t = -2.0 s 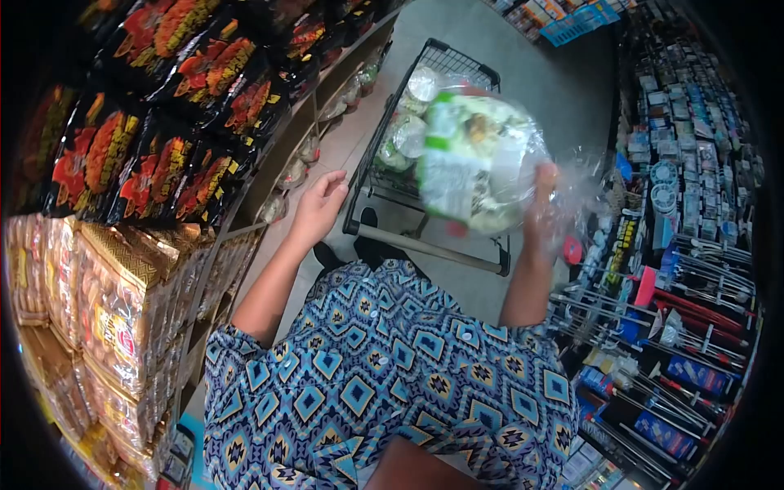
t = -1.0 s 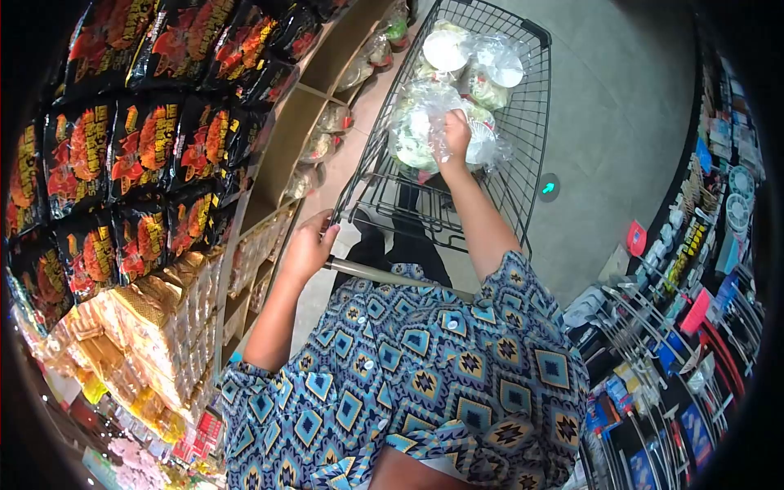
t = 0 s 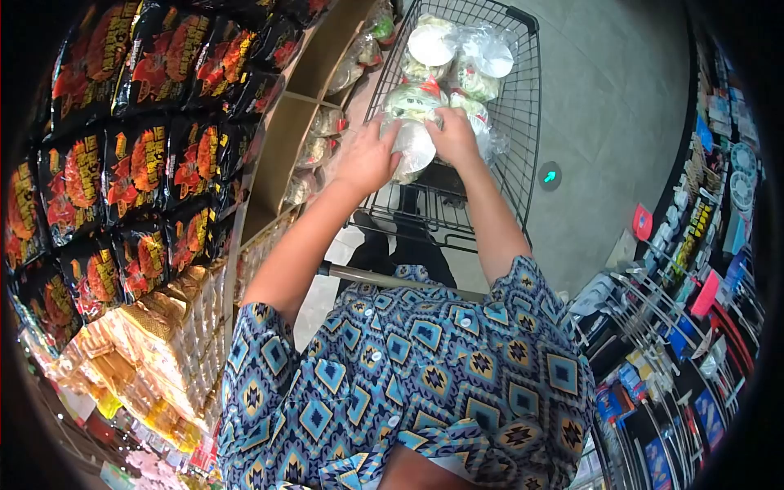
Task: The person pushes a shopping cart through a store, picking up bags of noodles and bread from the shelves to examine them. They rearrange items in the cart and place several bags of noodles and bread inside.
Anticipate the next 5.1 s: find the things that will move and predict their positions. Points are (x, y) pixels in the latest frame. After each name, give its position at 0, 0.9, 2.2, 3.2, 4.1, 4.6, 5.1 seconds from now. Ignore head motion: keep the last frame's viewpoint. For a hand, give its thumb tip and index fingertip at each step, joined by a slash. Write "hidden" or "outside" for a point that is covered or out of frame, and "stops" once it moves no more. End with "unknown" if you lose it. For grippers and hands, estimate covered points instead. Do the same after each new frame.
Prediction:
black wire shopping cart: (445, 141) (445, 141) (445, 141) (458, 134) (450, 137) (459, 124) (490, 113)
green and white noodle pack in clear bag: (410, 135) (399, 143) (426, 141) stops
left hand: (399, 150)/(397, 118) (372, 187)/(362, 153) (300, 286)/(302, 283) (308, 253)/(311, 255) (321, 275)/(323, 273) (318, 285)/(319, 281) (307, 265)/(313, 266)
right hand: (426, 130)/(434, 113) (425, 155)/(435, 137) (362, 220)/(364, 212) (402, 193)/(416, 177) (350, 181)/(366, 155) (361, 161)/(377, 140) (407, 150)/(427, 127)

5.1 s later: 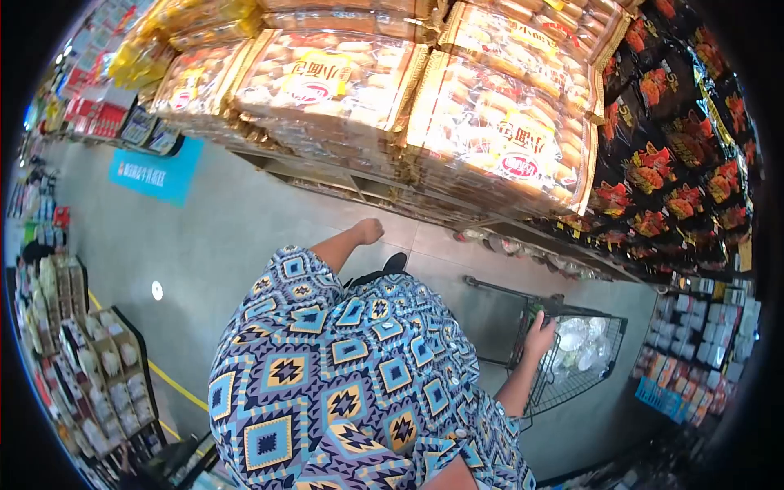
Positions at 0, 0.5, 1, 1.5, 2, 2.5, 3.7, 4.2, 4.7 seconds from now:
black wire shopping cart: (570, 353) (568, 347) (568, 345) (578, 349) (573, 352) (590, 357) (600, 348) (607, 352) (600, 351)
left hand: (383, 233)/(377, 237) (413, 233)/(411, 230) (464, 191)/(479, 189) (523, 231)/(538, 217) (440, 261)/(443, 256) (374, 236)/(372, 240) (402, 253)/(399, 252) (447, 243)/(442, 245) (482, 277)/(478, 276)
right hand: (541, 313)/(551, 318) (544, 313)/(554, 319) (544, 311)/(549, 316) (543, 314)/(552, 322) (541, 322)/(550, 326) (547, 336)/(550, 343) (547, 309)/(547, 311) (546, 332)/(548, 336) (537, 334)/(540, 338)

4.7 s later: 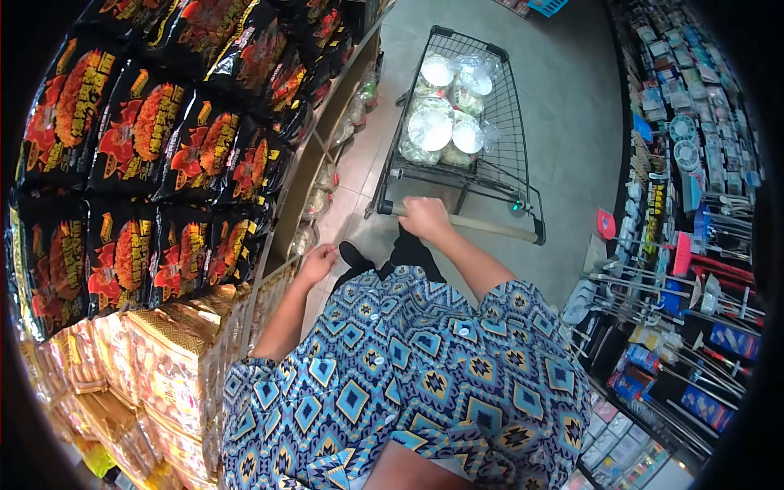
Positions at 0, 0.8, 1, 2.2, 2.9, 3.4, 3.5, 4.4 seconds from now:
black wire shopping cart: (458, 132) (444, 148) (442, 147) (425, 212) (432, 206) (427, 202) (426, 201) (436, 180)
green and white noodle pack in clear bag: (426, 135) (410, 149) (410, 151) (418, 191) (420, 179) (409, 186) stops
left hand: (336, 252)/(337, 250) (353, 238)/(346, 228) (351, 240)/(344, 231) (349, 266)/(343, 256) (349, 259)/(344, 249) (348, 259)/(344, 250) (348, 259)/(345, 250) (328, 268)/(326, 259)
right hand: (403, 220)/(411, 212) (422, 163)/(422, 137) (410, 170)/(402, 144) (440, 175)/(442, 169) (453, 159)/(451, 155) (424, 168)/(424, 168) (418, 168)/(419, 165) (458, 200)/(461, 188)

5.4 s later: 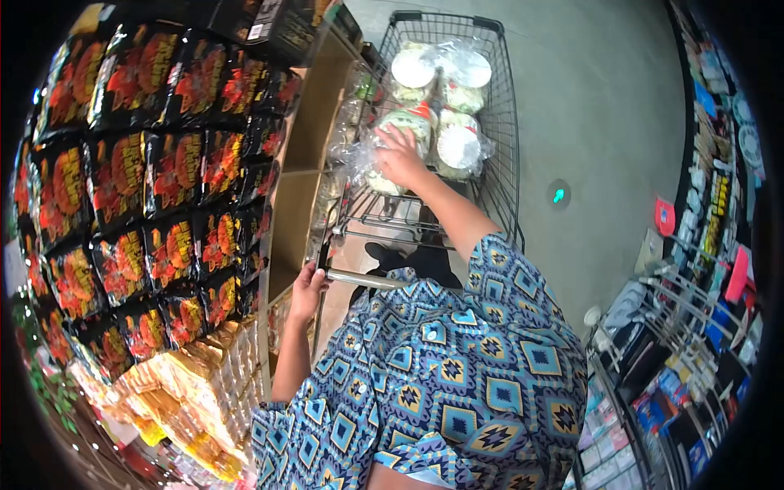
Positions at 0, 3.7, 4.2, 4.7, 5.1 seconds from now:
black wire shopping cart: (431, 141) (387, 123) stops
green and white noodle pack in clear bag: (392, 157) (270, 379) (289, 336) (339, 295) (350, 290)
right hand: (379, 163)/(375, 156) (208, 356)/(229, 366) (279, 335)/(259, 309) (321, 272)/(322, 268) (337, 264)/(340, 261)

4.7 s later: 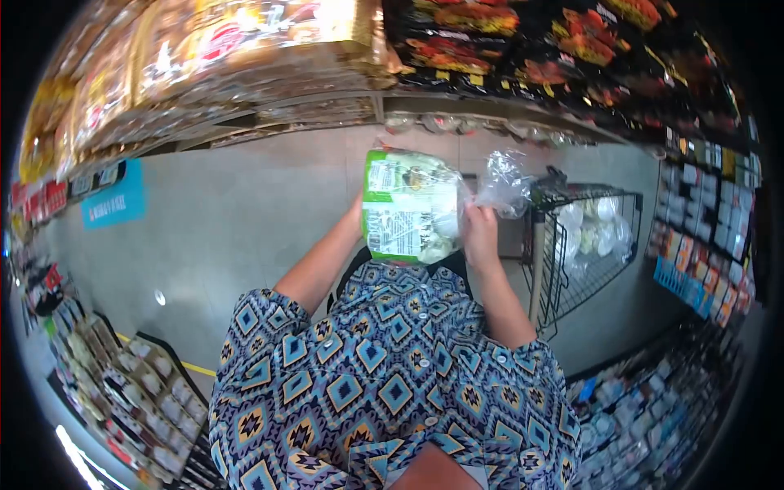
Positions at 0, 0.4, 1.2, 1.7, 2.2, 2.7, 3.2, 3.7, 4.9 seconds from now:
green and white noodle pack in clear bag: (413, 208) (411, 213) (389, 135) (373, 124) (379, 123) (378, 119) (389, 109) stops
left hand: (386, 173)/(409, 179) (370, 195)/(402, 208) (365, 132)/(386, 136) (370, 113)/(389, 111) (366, 117)/(385, 118) (374, 109)/(391, 111) (329, 171)/(327, 176) (288, 237)/(288, 241) (437, 228)/(423, 229)
right hand: (470, 204)/(464, 196) (460, 204)/(452, 199) (400, 122)/(400, 118) (385, 102)/(387, 87) (411, 102)/(406, 100) (407, 104)/(403, 100) (428, 126)/(429, 141) (389, 238)/(390, 238) (593, 250)/(587, 249)

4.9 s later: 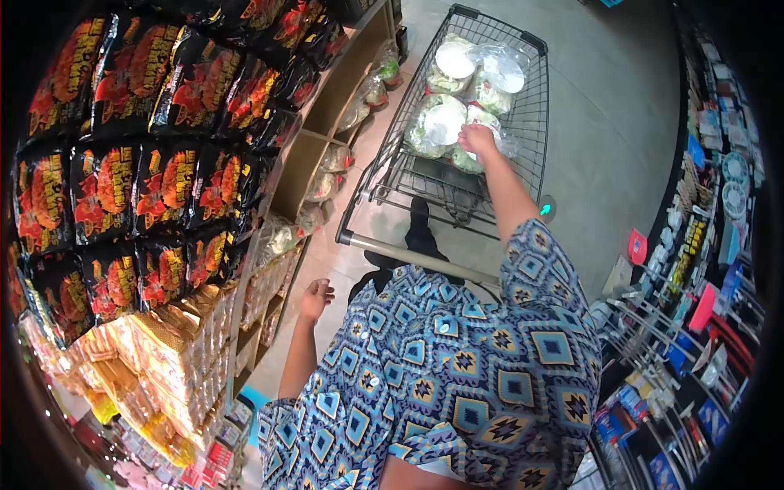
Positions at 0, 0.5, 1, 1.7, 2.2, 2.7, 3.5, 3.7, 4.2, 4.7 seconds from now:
green and white noodle pack in clear bag: (435, 126) (437, 121) (437, 121) (435, 122) (433, 121) (433, 124) (430, 141) (415, 137) (279, 220) (263, 259)
left hand: (325, 280)/(329, 283) (324, 304)/(328, 306) (331, 289)/(335, 290) (332, 299)/(335, 300) (333, 303)/(336, 303) (332, 298)/(336, 299) (319, 295)/(322, 295) (306, 277)/(312, 278) (245, 233)/(273, 202) (247, 259)/(264, 233)
right hand: (461, 126)/(460, 130) (431, 123)/(429, 128) (436, 128)/(442, 133) (444, 136)/(442, 119) (431, 125)/(440, 120) (437, 131)/(443, 123) (454, 122)/(459, 115) (451, 114)/(451, 101) (352, 106)/(322, 107) (277, 203)/(264, 206)

